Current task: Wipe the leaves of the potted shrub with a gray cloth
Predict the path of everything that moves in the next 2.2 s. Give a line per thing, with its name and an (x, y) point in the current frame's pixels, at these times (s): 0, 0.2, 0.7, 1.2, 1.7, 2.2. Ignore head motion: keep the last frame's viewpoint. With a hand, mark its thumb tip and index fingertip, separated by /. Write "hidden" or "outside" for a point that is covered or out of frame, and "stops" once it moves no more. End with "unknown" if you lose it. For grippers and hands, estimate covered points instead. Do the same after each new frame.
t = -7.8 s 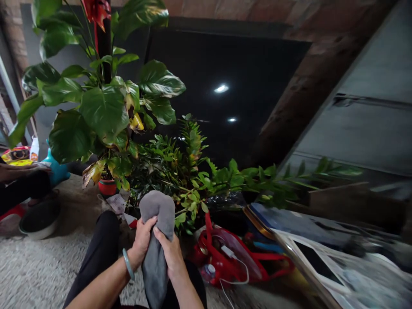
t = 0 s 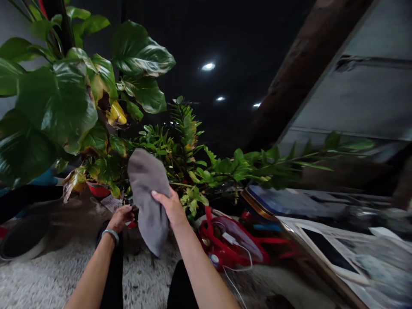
gray cloth: (149, 199) (155, 219) (164, 205) (178, 202) (259, 266) (222, 260)
right hand: (151, 194)/(152, 188) (153, 203)/(155, 201) (164, 197)/(167, 196) (176, 198)/(180, 196) (262, 251)/(260, 246) (225, 241)/(222, 231)

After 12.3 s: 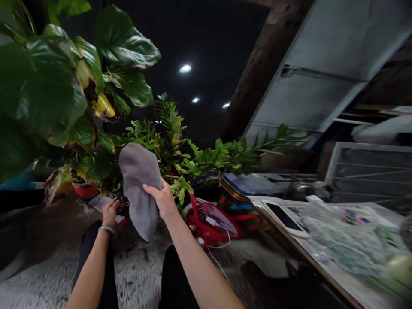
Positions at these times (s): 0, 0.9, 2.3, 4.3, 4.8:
gray cloth: (140, 189) (145, 227) (202, 261) (185, 263) (160, 260)
right hand: (143, 187)/(145, 179) (148, 207)/(150, 204) (208, 229)/(208, 224) (187, 245)/(184, 237) (162, 226)/(162, 226)

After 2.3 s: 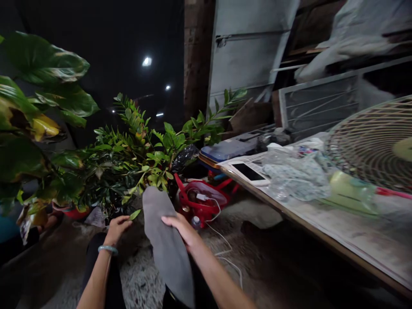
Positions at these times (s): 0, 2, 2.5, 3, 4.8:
gray cloth: (167, 244) (149, 253) (132, 258) (115, 242) (105, 214)
right hand: (168, 212)/(170, 208) (147, 235)/(149, 228) (129, 225)/(132, 224) (112, 213)/(117, 214) (99, 204)/(106, 194)

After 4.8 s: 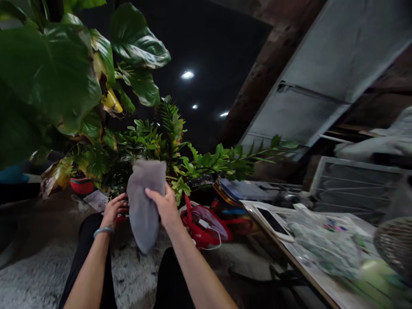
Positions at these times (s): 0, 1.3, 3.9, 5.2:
gray cloth: (145, 203) (149, 177) (128, 206) (142, 190)
right hand: (144, 191)/(148, 183) (149, 176)/(152, 171) (127, 196)/(127, 187) (144, 185)/(147, 180)

